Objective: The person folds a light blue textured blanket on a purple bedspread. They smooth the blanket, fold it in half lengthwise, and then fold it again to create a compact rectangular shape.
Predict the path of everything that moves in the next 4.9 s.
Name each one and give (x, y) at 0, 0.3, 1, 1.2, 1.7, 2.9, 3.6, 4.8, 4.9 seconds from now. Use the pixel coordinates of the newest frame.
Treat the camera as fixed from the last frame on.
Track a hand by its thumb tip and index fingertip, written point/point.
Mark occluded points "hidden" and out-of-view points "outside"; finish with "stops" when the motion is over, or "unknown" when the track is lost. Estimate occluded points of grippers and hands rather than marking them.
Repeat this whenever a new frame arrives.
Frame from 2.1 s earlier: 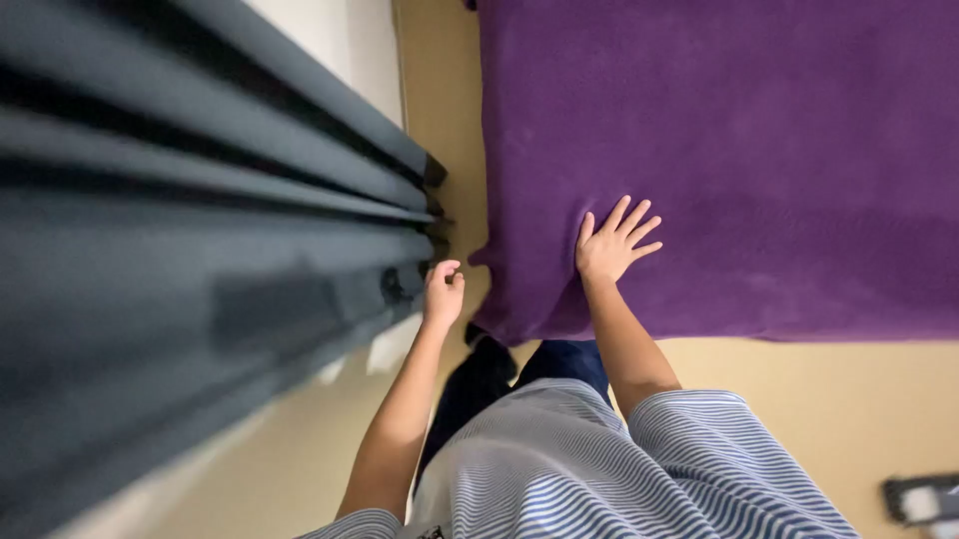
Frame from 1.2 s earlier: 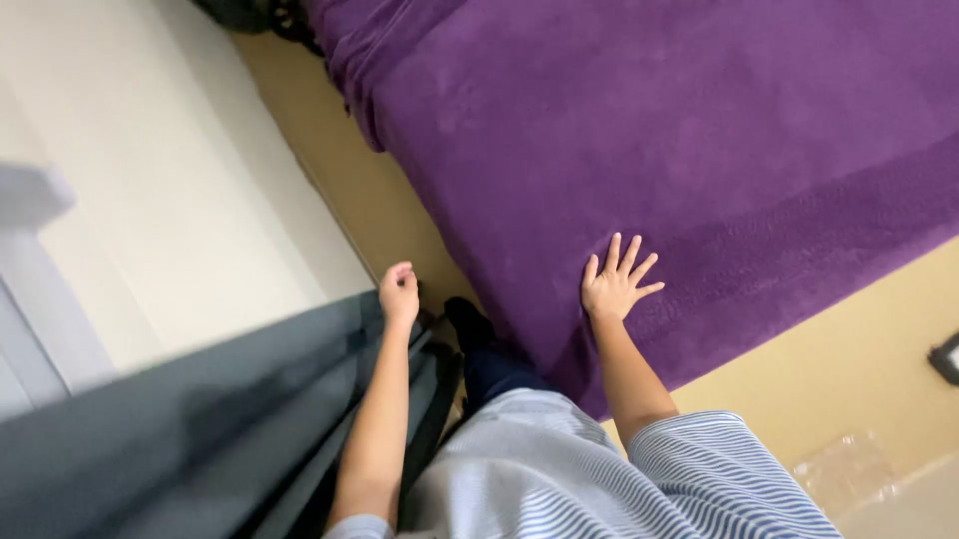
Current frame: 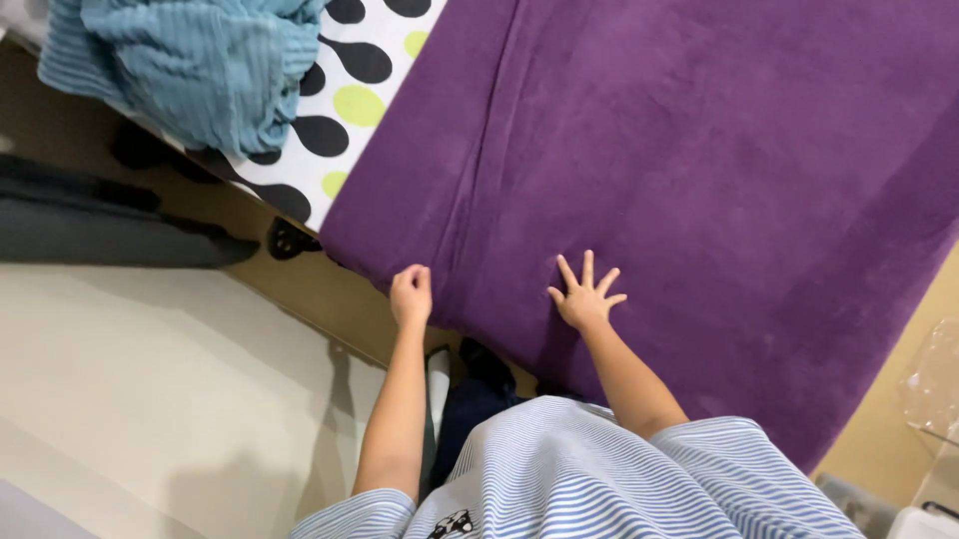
purple bedspread: (689, 150) (670, 151) (620, 163) (601, 162) (595, 165) (595, 174) (603, 180) (602, 163) (594, 169)
left hand: (425, 268)/(420, 267) (449, 246)/(436, 240) (361, 235)/(359, 231) (335, 226)/(340, 227) (287, 209)/(296, 214) (319, 223)/(301, 205) (301, 215)/(299, 213) (327, 170)/(324, 177) (322, 174)/(320, 186)
right hand: (548, 290)/(560, 258) (536, 282)/(550, 250) (423, 236)/(445, 215) (417, 239)/(442, 224) (431, 240)/(446, 248) (401, 263)/(414, 264) (384, 273)/(392, 278) (406, 227)/(439, 219) (410, 220)/(443, 224)

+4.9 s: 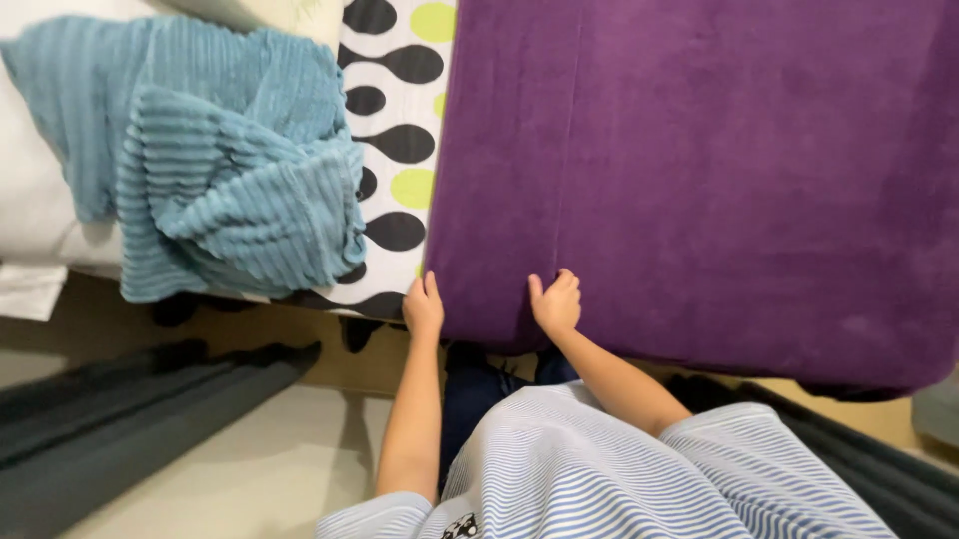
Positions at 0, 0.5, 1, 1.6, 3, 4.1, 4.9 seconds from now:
purple bedspread: (704, 157) (684, 173) (692, 182) (683, 178) (691, 154) (676, 181) (685, 170)
left hand: (431, 273)/(428, 283) (394, 268)/(390, 276) (398, 271)/(390, 280) (398, 274)/(384, 268) (399, 298)/(392, 297) (359, 300)/(355, 311) (392, 304)/(370, 287)
right hand: (531, 278)/(562, 268) (507, 286)/(520, 298) (502, 304)/(526, 308) (506, 311)/(509, 295) (513, 285)/(542, 273) (488, 316)/(490, 319) (512, 327)/(518, 327)

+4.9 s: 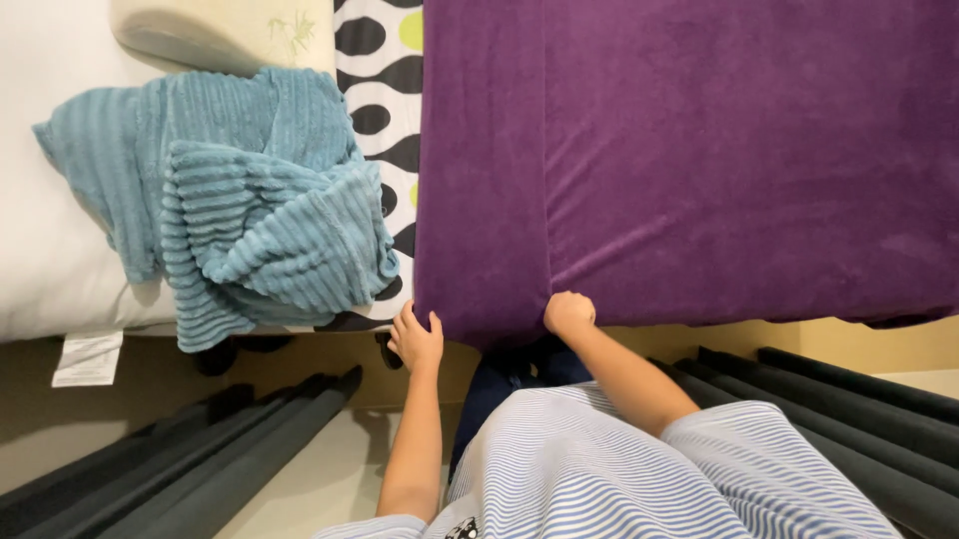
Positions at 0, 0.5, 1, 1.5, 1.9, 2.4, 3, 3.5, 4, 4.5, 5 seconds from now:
purple bedspread: (697, 127) (681, 111) stops
light blue ribbed blanket: (240, 202) (240, 202) (239, 189) (263, 204) (314, 212) (358, 201) (363, 199) (361, 208) (356, 219) (412, 206) (519, 146)
left hand: (433, 313)/(409, 300) (351, 297)/(290, 310) (304, 250)/(248, 258) (397, 296)/(384, 290) (267, 316)/(284, 271) (337, 249)/(346, 239) (315, 242)/(311, 254) (355, 248)/(326, 280) (345, 258)/(342, 258) (413, 221)/(399, 205) (541, 205)/(524, 175)
right hand: (555, 314)/(560, 314) (500, 279)/(496, 253) (394, 274)/(397, 223) (402, 246)/(399, 220) (435, 235)/(420, 204) (534, 215)/(540, 191) (482, 266)/(476, 214) (484, 262)/(478, 215) (479, 265)/(476, 224) (474, 205)/(469, 160) (559, 174)/(554, 149)

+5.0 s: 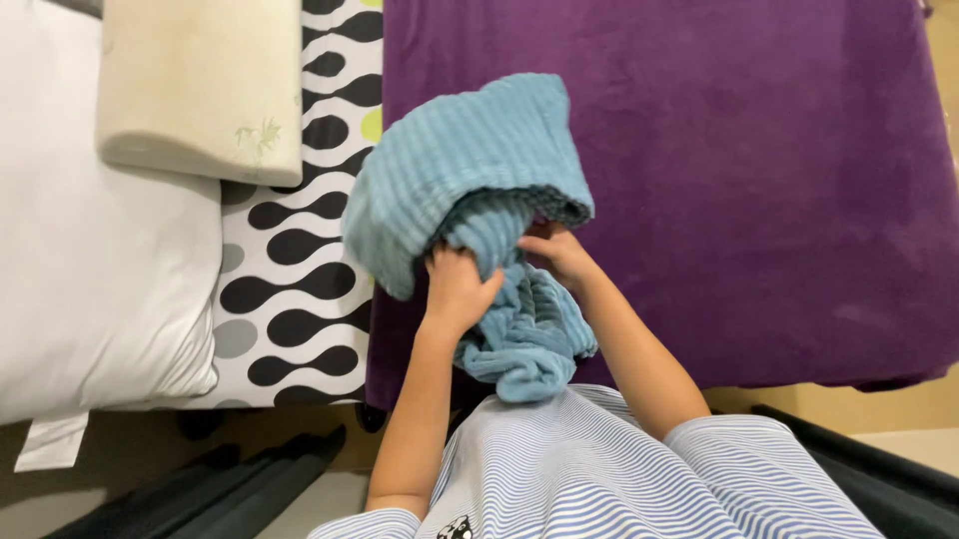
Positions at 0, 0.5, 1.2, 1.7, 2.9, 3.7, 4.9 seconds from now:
light blue ribbed blanket: (479, 217) (508, 233) (495, 219) (504, 205) (548, 77) (525, 131) (540, 156)
left hand: (500, 272)/(485, 244) (500, 291)/(492, 261) (478, 215)/(457, 199) (501, 181)/(511, 148) (530, 217)/(490, 188) (460, 290)/(422, 263) (454, 270)/(441, 259)
right hand: (521, 240)/(519, 215) (583, 241)/(586, 241) (520, 205)/(533, 150) (517, 180)/(533, 131) (560, 206)/(589, 181) (694, 242)/(685, 253) (654, 242)/(688, 221)

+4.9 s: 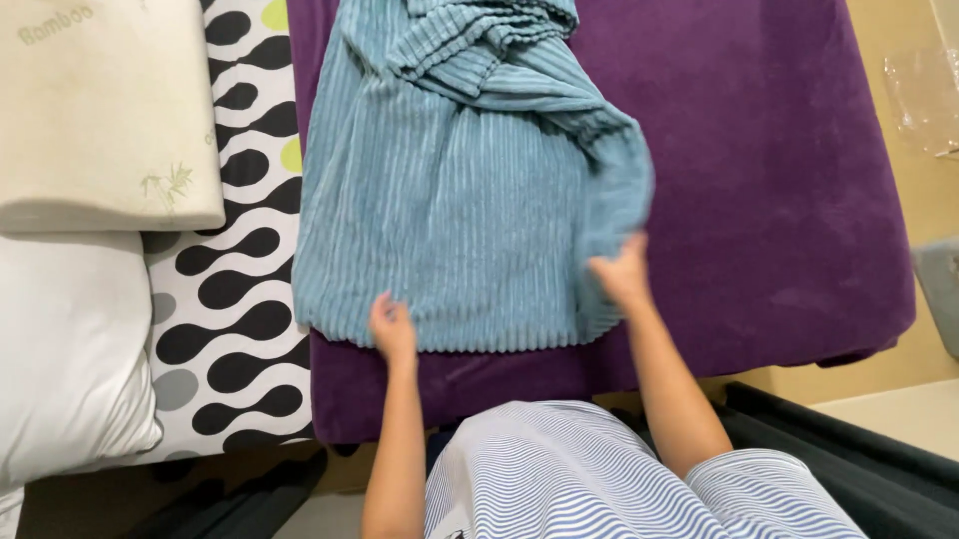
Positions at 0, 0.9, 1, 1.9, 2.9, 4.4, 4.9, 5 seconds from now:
light blue ribbed blanket: (472, 180) (439, 203) (441, 202) (448, 205) (458, 238) (473, 224) (470, 233) (468, 249)
left hand: (399, 304)/(385, 293) (532, 343)/(534, 338) (507, 285)/(500, 265) (472, 233)/(435, 219) (353, 323)/(343, 328) (372, 263)/(355, 266) (344, 306)/(355, 297) (352, 311)/(364, 299)
right hand: (594, 258)/(628, 232) (502, 243)/(531, 206) (501, 245)/(527, 229) (584, 213)/(558, 191) (624, 248)/(676, 249) (548, 248)/(585, 235) (553, 301)/(543, 287) (554, 311)/(545, 293)

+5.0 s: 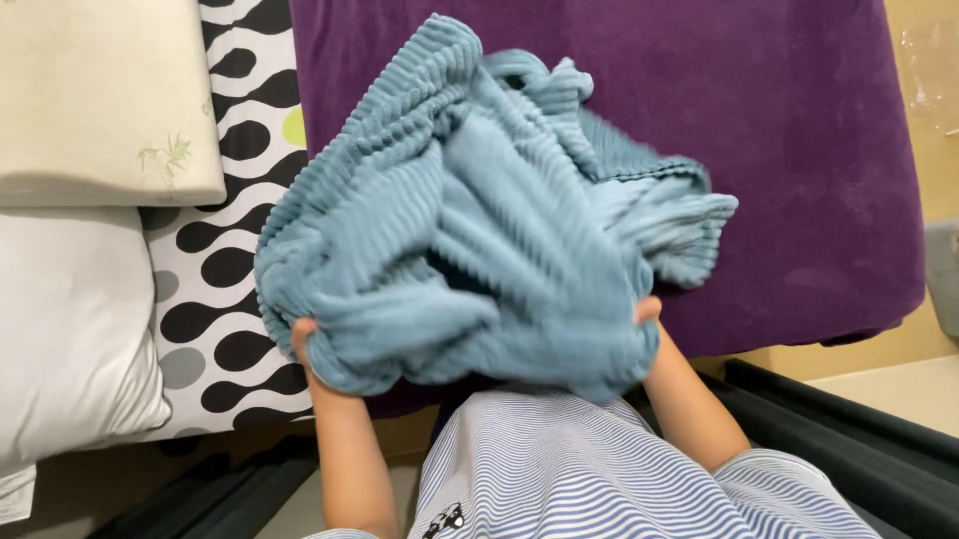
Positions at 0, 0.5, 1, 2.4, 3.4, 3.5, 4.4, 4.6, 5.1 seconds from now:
light blue ribbed blanket: (472, 225) (469, 249) (456, 244) (572, 114) (560, 196) (553, 197) (548, 210) (547, 206) (539, 208)
left hand: (350, 290)/(363, 277) (395, 282)/(405, 276) (404, 253)/(423, 248) (527, 224)/(495, 198) (495, 362)/(505, 334) (480, 381)/(496, 348) (487, 343)/(465, 291) (548, 348)/(532, 322) (517, 360)/(515, 346)
right hand: (562, 290)/(551, 272) (600, 222)/(632, 195) (507, 239)/(498, 228) (556, 278)/(547, 269) (586, 269)/(564, 274) (603, 258)/(577, 260) (555, 336)/(548, 319) (537, 324)/(528, 306) (603, 265)/(560, 255)

